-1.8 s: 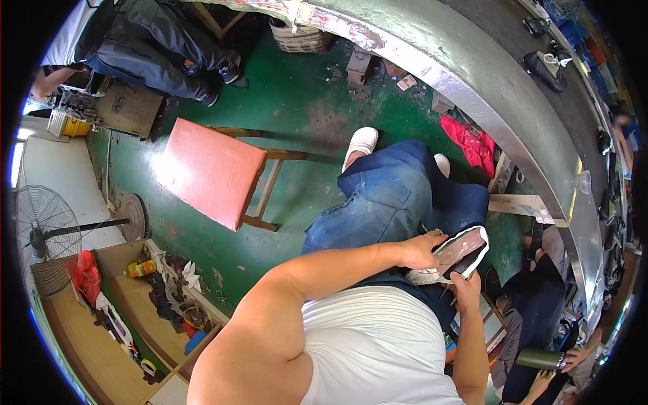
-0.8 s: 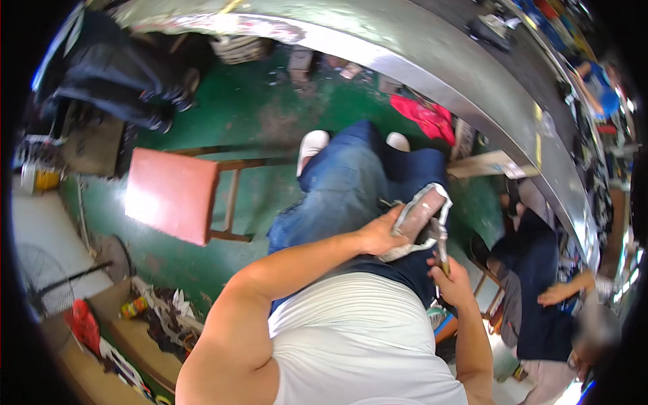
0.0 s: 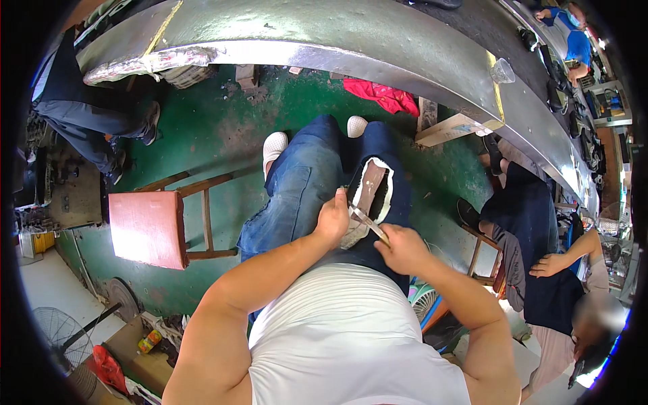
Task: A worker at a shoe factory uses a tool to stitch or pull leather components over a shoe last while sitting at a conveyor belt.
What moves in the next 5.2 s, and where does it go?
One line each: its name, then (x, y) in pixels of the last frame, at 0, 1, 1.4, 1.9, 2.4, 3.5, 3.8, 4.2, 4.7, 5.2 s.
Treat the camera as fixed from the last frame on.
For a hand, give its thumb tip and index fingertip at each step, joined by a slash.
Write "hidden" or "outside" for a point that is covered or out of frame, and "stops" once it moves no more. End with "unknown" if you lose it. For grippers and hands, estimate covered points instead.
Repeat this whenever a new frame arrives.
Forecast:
metal lasting pliers: (371, 225) (383, 188) (382, 212) (390, 213) (385, 227) (393, 227) (388, 217) (380, 216) (395, 220) (386, 172)
left hand: (340, 190)/(351, 196) (353, 212)/(345, 192) (356, 219)/(346, 197) (366, 226)/(357, 195) (362, 245)/(355, 193) (355, 179)/(360, 183) (349, 186)/(351, 182) (365, 186)/(360, 176) (373, 185)/(367, 182) (371, 188)/(354, 180)
right hand: (379, 243)/(384, 235) (385, 205)/(394, 211) (385, 228)/(390, 232) (391, 234)/(396, 234) (383, 244)/(390, 240) (399, 251)/(399, 242) (391, 240)/(397, 239) (376, 233)/(378, 235) (399, 236)/(390, 237) (394, 191)/(398, 201)

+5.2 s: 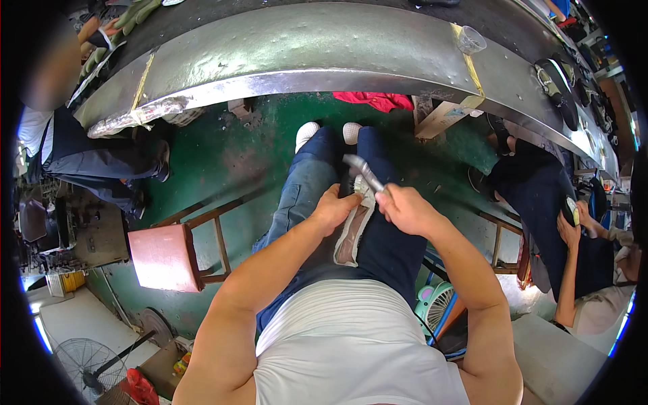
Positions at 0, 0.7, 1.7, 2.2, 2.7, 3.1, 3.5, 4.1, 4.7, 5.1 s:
metal lasting pliers: (369, 177) (372, 194) (384, 237) (391, 246) (371, 234) (400, 233) (417, 230) (397, 218) (444, 144) (425, 67)
black loafer on a last: (353, 218) (353, 217) (361, 216) (362, 216) (357, 218) (361, 211) (360, 218) (362, 216) (356, 212) (354, 8)
left hand: (360, 195)/(346, 189) (364, 200)/(353, 192) (364, 211)/(353, 191) (359, 227)/(336, 193) (351, 253)/(331, 196) (365, 215)/(336, 187) (368, 231)/(371, 192) (371, 227)/(368, 196) (381, 216)/(368, 193) (383, 16)/(350, 6)
right hand: (378, 195)/(388, 204) (379, 204)/(392, 209) (395, 256)/(397, 245) (400, 263)/(401, 265) (378, 248)/(385, 247) (401, 246)/(397, 252) (421, 242)/(407, 247) (399, 237)/(400, 232) (446, 165)/(461, 144) (435, 82)/(445, 64)

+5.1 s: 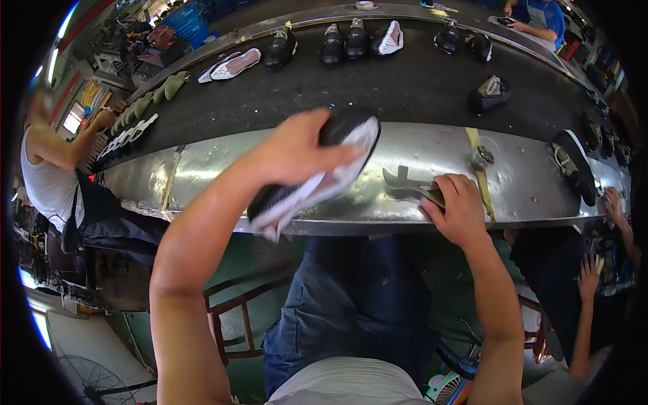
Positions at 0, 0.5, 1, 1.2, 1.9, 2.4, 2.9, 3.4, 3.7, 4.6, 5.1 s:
metal lasting pliers: (415, 189) (417, 186) (416, 192) (412, 195) (415, 199) (411, 194) (405, 194) (400, 194) (397, 197) (392, 189) (388, 191)
black loafer on a last: (316, 170) (377, 84) (409, 81) stops
black loafer on a last: (280, 48) (280, 48) (280, 48) (280, 48) (290, 45) (281, 49) (286, 47) (293, 49) stops
black loafer on a last: (356, 40) (356, 40) (356, 40) (356, 40) (356, 40) (356, 40) (356, 40) (356, 40) (369, 30) (366, 43) (366, 43)
left hand: (357, 156)/(329, 137) (420, 98)/(399, 88) (346, 67)/(334, 47) (345, 67)/(333, 47) (288, 64)/(279, 51) (293, 59)/(283, 55) (318, 63)/(299, 59) (373, 64)/(370, 40) (371, 52)/(357, 46) (311, 61)/(295, 49) (318, 59)/(299, 56)
right hand: (426, 205)/(437, 181) (428, 206)/(440, 182) (426, 214)/(440, 188) (425, 216)/(440, 190) (423, 216)/(440, 193) (419, 215)/(437, 190) (414, 215)/(433, 189) (412, 213)/(430, 190) (411, 216)/(427, 192) (405, 213)/(423, 187) (402, 213)/(419, 189)

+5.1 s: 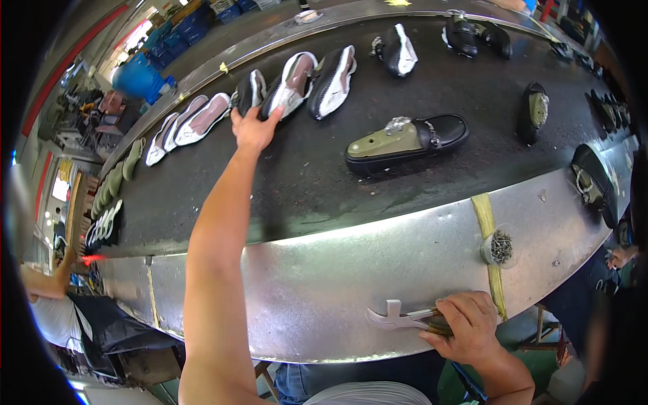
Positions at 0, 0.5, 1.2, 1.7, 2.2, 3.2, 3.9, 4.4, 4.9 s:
metal lasting pliers: (406, 319) (405, 334) outside outside outside outside stops
black loafer on a last: (290, 86) (241, 198) (225, 270) outside outside outside outside outside (376, 393)
black loafer on a last: (249, 94) (208, 193) (192, 254) stops
left hand: (281, 109)/(256, 107) (211, 231)/(201, 237) (228, 251)/(207, 225) outside/(337, 381) outside/(351, 384) outside outside/(386, 404) (362, 391)/(379, 385) (379, 396)/(363, 372)
right hand: (424, 333)/(442, 305) (420, 328)/(438, 302) outside/(406, 400) outside outside (405, 399)/outside (398, 400)/(390, 403) outside outside/(380, 386)

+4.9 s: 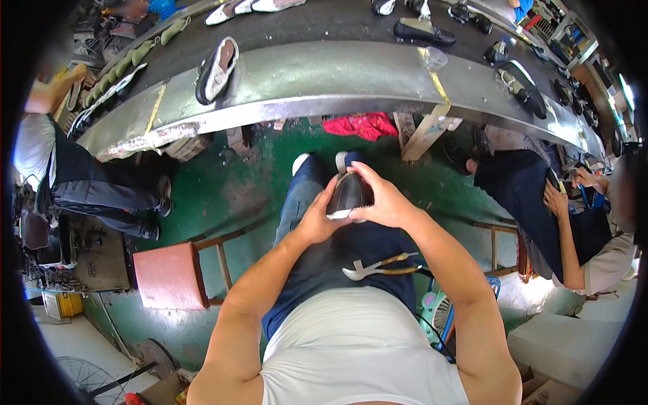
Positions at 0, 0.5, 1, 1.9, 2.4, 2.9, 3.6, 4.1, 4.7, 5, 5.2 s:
metal lasting pliers: (377, 268) (377, 268) (374, 266) (372, 244) (360, 248) (375, 222) (389, 229) (379, 213) (370, 198) (368, 211) (361, 221)
black loafer on a last: (349, 194) (349, 204) (338, 216) (360, 228) (351, 223) (364, 220) (361, 219) (363, 219) (360, 220) (354, 225) (356, 226)
left hand: (348, 222)/(336, 178) (339, 198)/(350, 195) (324, 205)/(330, 214) (343, 258)/(331, 223) (328, 225)/(332, 220) (347, 233)/(343, 212) (348, 237)/(354, 214) (351, 237)/(348, 210) (356, 243)/(364, 216) (345, 241)/(330, 220) (346, 244)/(330, 221)
right hand: (354, 214)/(357, 163) (373, 176)/(369, 171) (384, 266)/(386, 251) (389, 260)/(383, 247) (376, 265)/(379, 254) (392, 245)/(391, 221) (399, 252)/(400, 240) (391, 231)/(392, 222) (378, 219)/(385, 220) (375, 232)/(383, 236) (369, 241)/(375, 245)

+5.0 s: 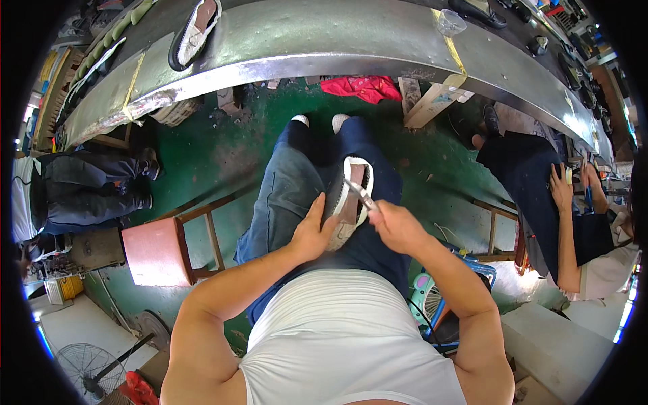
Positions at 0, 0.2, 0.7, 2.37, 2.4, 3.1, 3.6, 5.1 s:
metal lasting pliers: (362, 196) (356, 206) (379, 210) (358, 215) (358, 215) (386, 185) (382, 206) (380, 210)
left hand: (337, 218)/(322, 192) (337, 221)/(322, 193) (333, 239)/(327, 185) (329, 184)/(339, 181) (332, 185)/(339, 180) (355, 190)/(349, 184) (353, 191)/(348, 185) (348, 198)/(338, 181)
right hand: (370, 212)/(379, 216) (362, 222)/(370, 225) (380, 222)/(382, 231) (357, 234)/(362, 228) (358, 234)/(362, 227) (384, 200)/(383, 210) (384, 224)/(393, 231) (381, 222)/(385, 233)

